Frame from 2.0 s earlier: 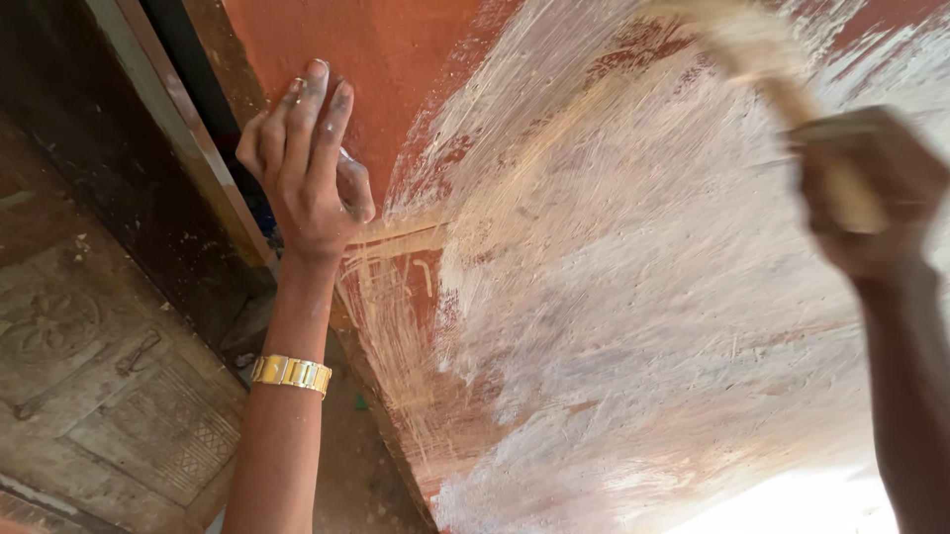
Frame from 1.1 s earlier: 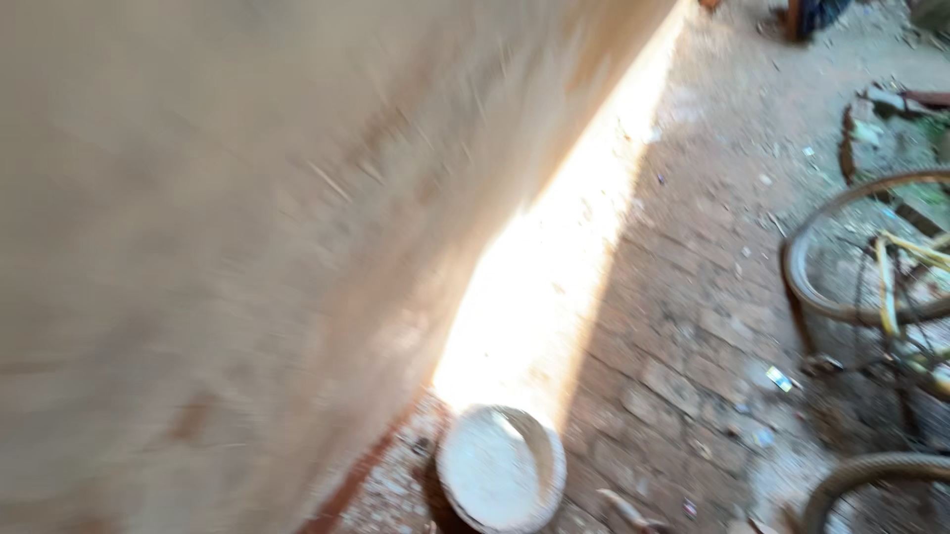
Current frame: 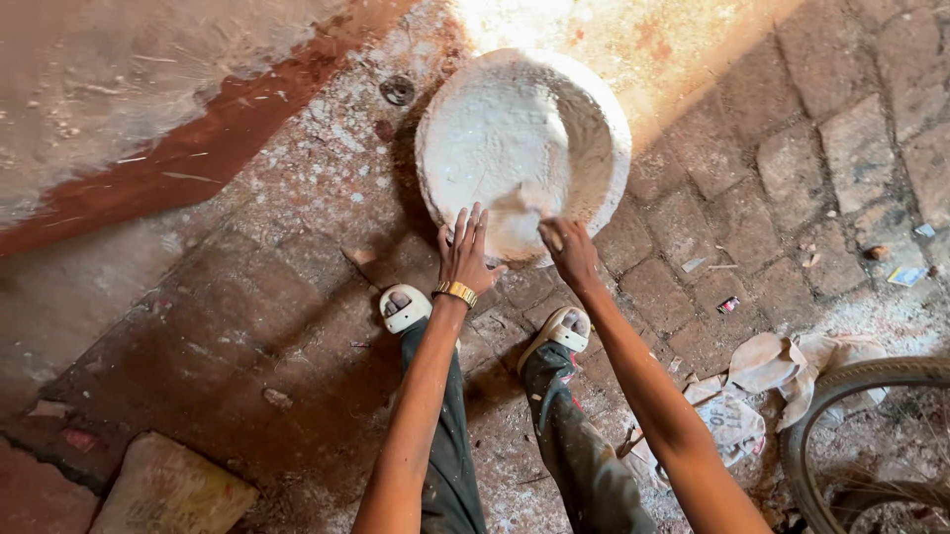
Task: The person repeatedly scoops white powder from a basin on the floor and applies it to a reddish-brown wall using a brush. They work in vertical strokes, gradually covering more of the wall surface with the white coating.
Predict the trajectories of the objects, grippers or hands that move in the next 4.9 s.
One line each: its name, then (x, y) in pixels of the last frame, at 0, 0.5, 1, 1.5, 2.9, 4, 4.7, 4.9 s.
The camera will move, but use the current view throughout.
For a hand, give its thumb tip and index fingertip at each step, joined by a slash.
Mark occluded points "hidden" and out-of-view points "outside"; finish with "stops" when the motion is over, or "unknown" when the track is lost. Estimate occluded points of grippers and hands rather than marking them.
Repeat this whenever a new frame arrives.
wooden-handled paintbrush: (534, 212) (514, 225) (614, 262) (680, 223) hidden hidden hidden hidden
left hand: (522, 262)/(496, 176) (531, 295)/(514, 216) (470, 423)/(426, 333) outside/(89, 481) unknown
right hand: (523, 213)/(529, 208) (509, 211)/(512, 206) (699, 259)/(653, 242) (921, 219)/(826, 163) unknown

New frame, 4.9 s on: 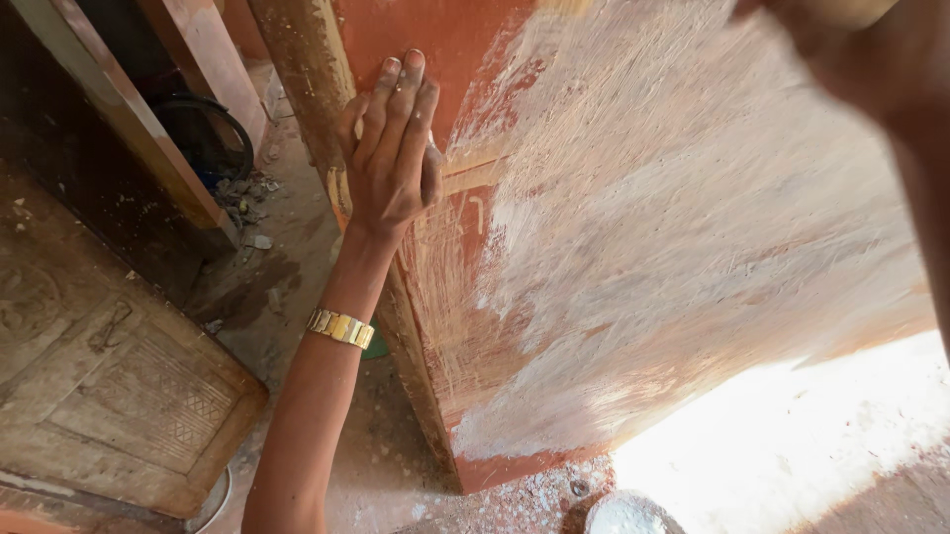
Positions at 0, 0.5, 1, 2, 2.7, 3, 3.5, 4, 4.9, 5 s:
wooden-handled paintbrush: (839, 9) (548, 119) (560, 232) outside outside outside outside outside (717, 481) (691, 437)
left hand: (417, 132)/(427, 83) (421, 123)/(431, 93) (429, 132)/(433, 98) outside outside outside outside/(646, 518) outside/(659, 516) (565, 514)/(550, 497) (536, 490)/(524, 476)
right hand: (737, 27)/(735, 20) (577, 187)/(573, 193) (606, 271)/(592, 263) outside outside outside outside outside (762, 524)/(749, 522) (732, 473)/(721, 472)

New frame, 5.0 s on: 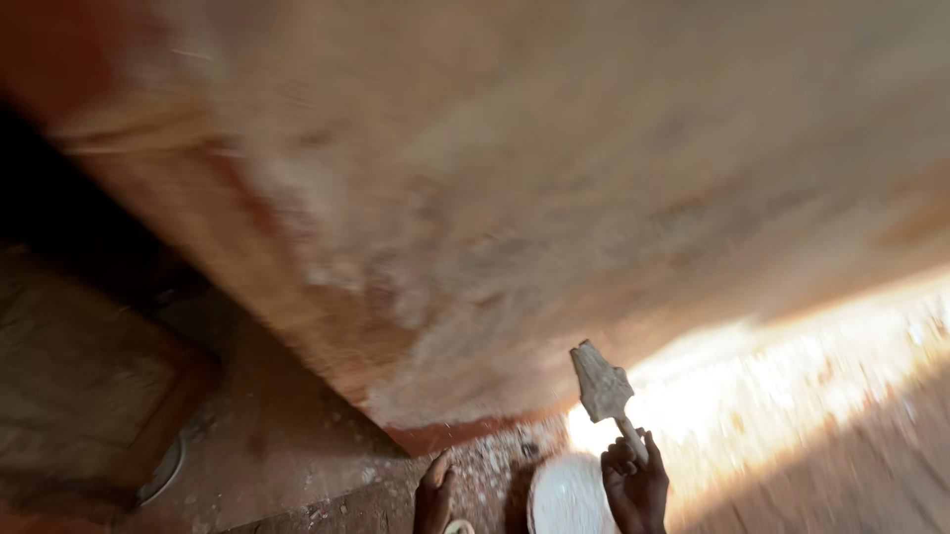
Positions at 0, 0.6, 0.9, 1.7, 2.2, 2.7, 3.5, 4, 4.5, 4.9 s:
wooden-handled paintbrush: (612, 400) (463, 234) (501, 194) (491, 216) (430, 267) (547, 134) (462, 276) (453, 185) (383, 279) (471, 81)
left hand: (454, 455)/(448, 440) (262, 327)/(216, 294) (274, 324)/(225, 285) (271, 269)/(218, 254) (280, 318)/(241, 287) (315, 342)/(268, 281) (295, 339)/(289, 290) (309, 342)/(299, 292) (275, 336)/(250, 285) (278, 330)/(249, 284)
right hand: (649, 436)/(638, 436) (515, 244)/(500, 253) (553, 256)/(541, 250) (525, 257)/(538, 272) (446, 323)/(442, 314) (579, 215)/(585, 209) (506, 325)/(497, 313) (464, 252)/(487, 249) (421, 315)/(423, 307) (487, 174)/(486, 152)

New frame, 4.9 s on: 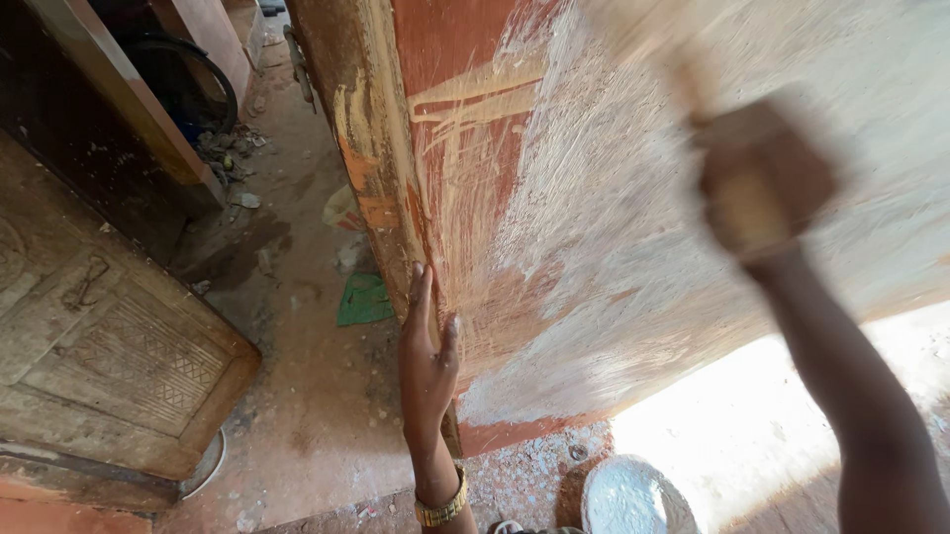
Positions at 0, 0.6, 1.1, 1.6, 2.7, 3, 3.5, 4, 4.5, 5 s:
wooden-handled paintbrush: (683, 77) (591, 219) (526, 269) (764, 124) (717, 511) outside outside (659, 523) outside outside
left hand: (455, 309)/(425, 264) (452, 307)/(422, 263) (444, 310)/(426, 263) (460, 305)/(436, 260) (689, 424)/(705, 415) (687, 488)/(707, 489) outside (642, 515)/(645, 517) (628, 530)/(629, 529) outside
right hand: (684, 167)/(680, 146) (630, 263)/(632, 253) (546, 310)/(550, 316) (851, 161)/(811, 168) outside outside outside (654, 517)/(653, 519) outside (655, 533)/outside

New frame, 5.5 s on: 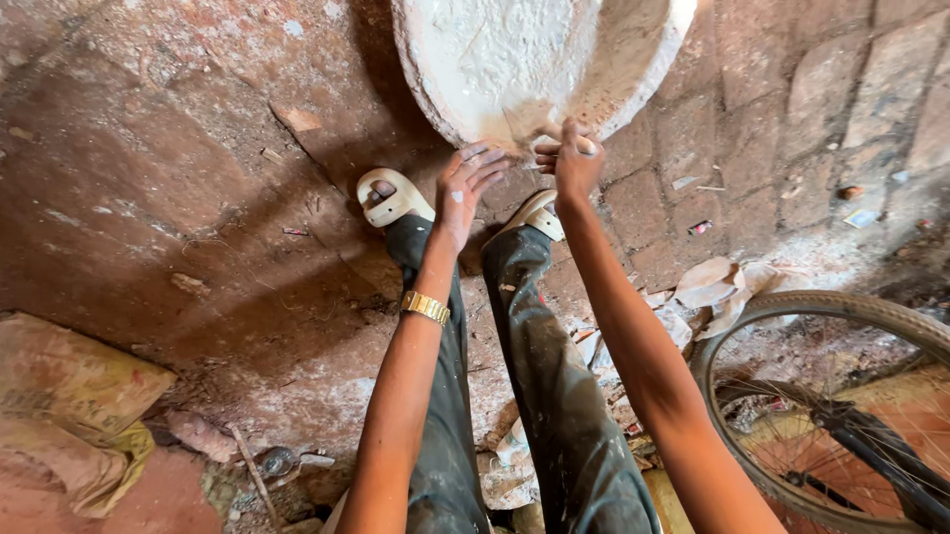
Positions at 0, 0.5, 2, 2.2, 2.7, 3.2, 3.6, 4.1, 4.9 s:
wooden-handled paintbrush: (546, 132) (670, 159) hidden hidden hidden hidden hidden hidden hidden
left hand: (494, 114)/(508, 94) (471, 196)/(494, 170) unknown
right hand: (570, 74)/(553, 95) (779, 189)/(730, 159) unknown

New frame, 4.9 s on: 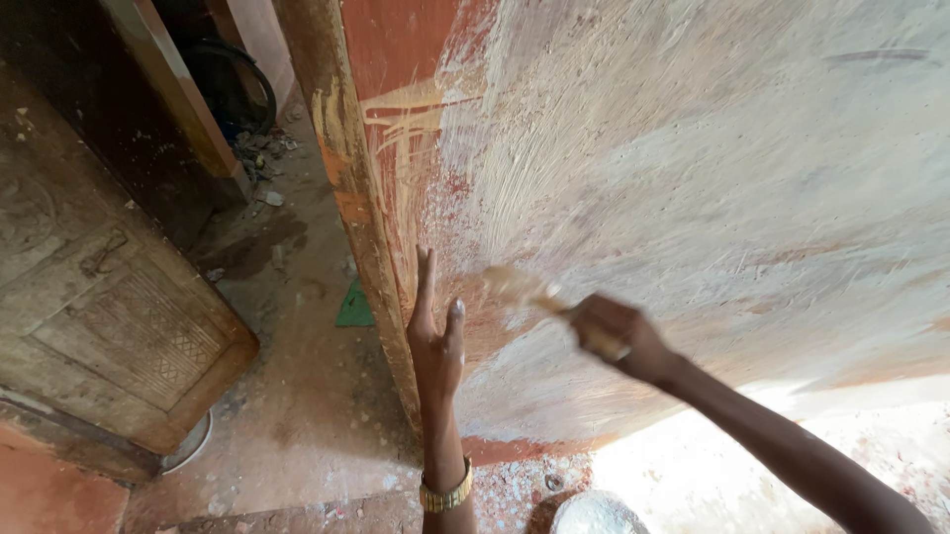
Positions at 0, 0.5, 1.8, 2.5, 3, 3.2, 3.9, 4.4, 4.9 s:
wooden-handled paintbrush: (546, 301) (831, 90) (553, 192) (677, 187) (561, 269) (517, 340) (802, 156) (520, 354) (787, 167)
left hand: (457, 297)/(426, 250) (465, 310)/(437, 265) (461, 315)/(439, 272) (441, 312)/(422, 274) (442, 316)/(423, 283) (453, 319)/(436, 285) (460, 326)/(448, 293) (460, 322)/(446, 289) (468, 319)/(453, 286)
right hand: (570, 320)/(569, 320) (863, 162)/(843, 138) (569, 238)/(582, 230) (720, 230)/(712, 224) (558, 316)/(567, 307) (532, 377)/(528, 365) (784, 214)/(781, 211) (541, 390)/(538, 374) (766, 235)/(769, 229)

